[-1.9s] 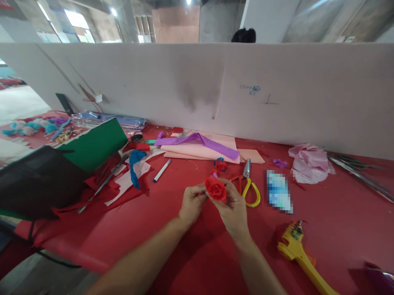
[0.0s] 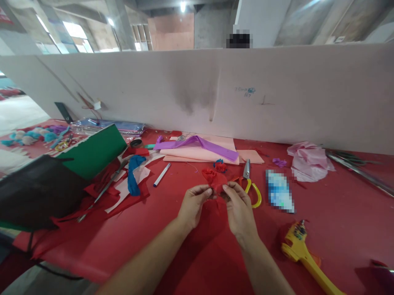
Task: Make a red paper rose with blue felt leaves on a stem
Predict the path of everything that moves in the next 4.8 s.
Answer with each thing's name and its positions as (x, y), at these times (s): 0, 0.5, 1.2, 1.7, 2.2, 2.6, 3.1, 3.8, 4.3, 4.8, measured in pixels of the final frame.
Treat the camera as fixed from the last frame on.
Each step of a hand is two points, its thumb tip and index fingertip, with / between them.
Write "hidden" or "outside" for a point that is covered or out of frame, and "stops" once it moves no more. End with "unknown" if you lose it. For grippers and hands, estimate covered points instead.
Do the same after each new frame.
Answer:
red paper rose: (212, 179) (213, 178) (209, 176) (211, 179) (213, 179) (211, 179) (210, 180) (213, 187) stops
right hand: (224, 186)/(226, 187) (228, 187)/(223, 185) (219, 190)/(221, 188) (213, 193)/(216, 191) (221, 193)/(220, 191) (217, 195)/(215, 193) (214, 195)/(215, 189) (214, 194)/(217, 189) (212, 195)/(213, 187) (214, 192)/(216, 187)

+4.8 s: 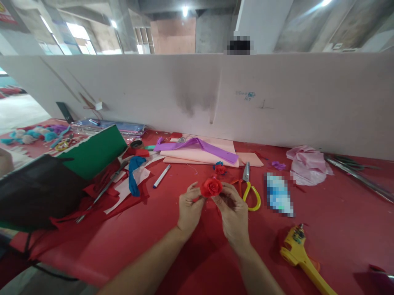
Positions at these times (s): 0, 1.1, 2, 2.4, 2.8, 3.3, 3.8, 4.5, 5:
left hand: (210, 195)/(210, 193) (213, 195)/(213, 190) (214, 197)/(215, 192) (212, 197)/(215, 192) (213, 195)/(214, 193) (211, 195)/(213, 191) (215, 196)/(216, 193) (217, 199)/(218, 197) (215, 197)/(218, 191)
right hand: (214, 194)/(216, 189) (227, 191)/(227, 190) (227, 190)/(228, 189) (228, 191)/(230, 192) (222, 193)/(223, 192) (223, 191)/(224, 194) (227, 196)/(226, 188) (228, 192)/(226, 192) (229, 190)/(227, 195)

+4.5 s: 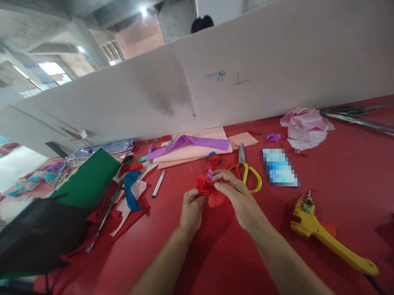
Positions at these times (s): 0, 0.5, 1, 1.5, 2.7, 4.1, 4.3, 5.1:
left hand: (212, 193)/(212, 190) (209, 191)/(211, 184) (208, 191)/(209, 184) (204, 189)/(204, 185) (202, 190)/(205, 186) (205, 193)/(206, 188) (203, 193)/(202, 197) (206, 194)/(208, 193)
right hand: (216, 183)/(214, 185) (217, 181)/(217, 187) (216, 186)/(218, 189) (226, 175)/(226, 178) (208, 191)/(207, 190) (203, 193)/(201, 190) stops

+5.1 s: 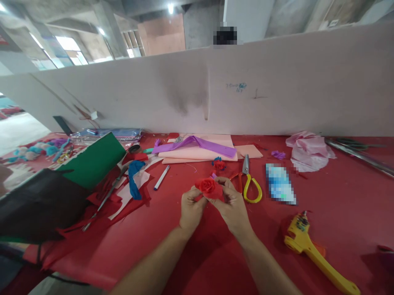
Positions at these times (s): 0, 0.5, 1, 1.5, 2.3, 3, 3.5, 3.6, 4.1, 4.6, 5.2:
red paper rose: (208, 187) (206, 182) (210, 190) (201, 175) (211, 180) (217, 182) (217, 183) stops
yellow hot glue gun: (304, 243) (304, 243) (304, 243) (304, 243) (305, 244) (253, 227) (243, 217) (244, 217) (245, 217) (246, 217) (237, 213)
left hand: (211, 196)/(212, 195) (203, 188)/(205, 184) (203, 190)/(207, 191) (206, 186)/(206, 186) (211, 190)/(210, 191) (212, 192)/(215, 191) (213, 192)/(215, 192) (213, 191)/(215, 193) (213, 191)/(216, 193) (213, 193)/(216, 193) (207, 193)/(213, 191)
right hand: (207, 194)/(208, 191) (221, 188)/(219, 185) (227, 178)/(215, 180) (234, 177)/(225, 176) (316, 259)/(309, 239) (243, 235)/(245, 229) (234, 223)/(235, 215) (235, 222)/(235, 214) (238, 220)/(239, 218) (236, 220)/(239, 213) (229, 216)/(234, 209)

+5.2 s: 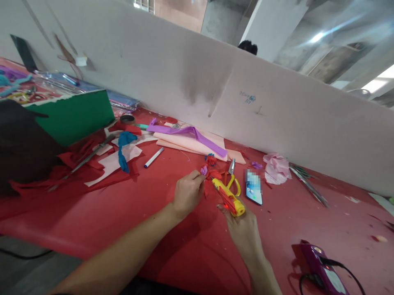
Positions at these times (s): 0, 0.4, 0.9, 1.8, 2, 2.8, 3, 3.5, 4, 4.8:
red paper rose: (214, 175) (213, 176) (214, 176) (212, 174) (210, 168) (213, 166) (213, 167) (213, 166) (214, 166) (217, 171)
yellow hot glue gun: (230, 200) (228, 201) (229, 199) (241, 217) (255, 227) (260, 231) stops
left hand: (201, 180)/(206, 181) (201, 180)/(205, 181) (202, 181)/(203, 182) (201, 178)/(206, 179) (205, 174)/(205, 175) (206, 172)/(207, 171) (206, 174)/(208, 173) (203, 173)/(205, 171) (205, 176)/(205, 171) (206, 179)/(204, 176)
right hand: (220, 202)/(223, 198) (220, 204)/(222, 202) (220, 201)/(224, 202) (237, 223)/(241, 227) (258, 235)/(255, 232) (219, 174)/(221, 174) (219, 176)/(221, 175) (216, 181)/(214, 176) (208, 186)/(204, 176) (209, 179)/(209, 177)

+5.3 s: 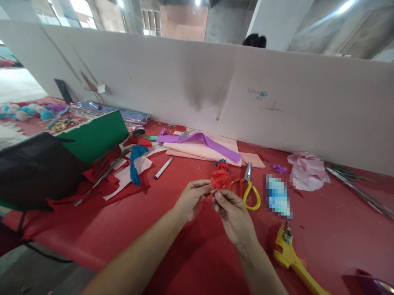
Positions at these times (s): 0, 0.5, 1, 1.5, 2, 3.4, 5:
red paper rose: (220, 179) (220, 179) (219, 179) (217, 179) (220, 179) (222, 188) (209, 186)
left hand: (215, 186)/(214, 188) (216, 188)/(215, 193) (215, 187)/(216, 185) (210, 185)/(210, 184) (208, 187)/(210, 185) (219, 194)/(218, 183) (208, 188)/(209, 182)

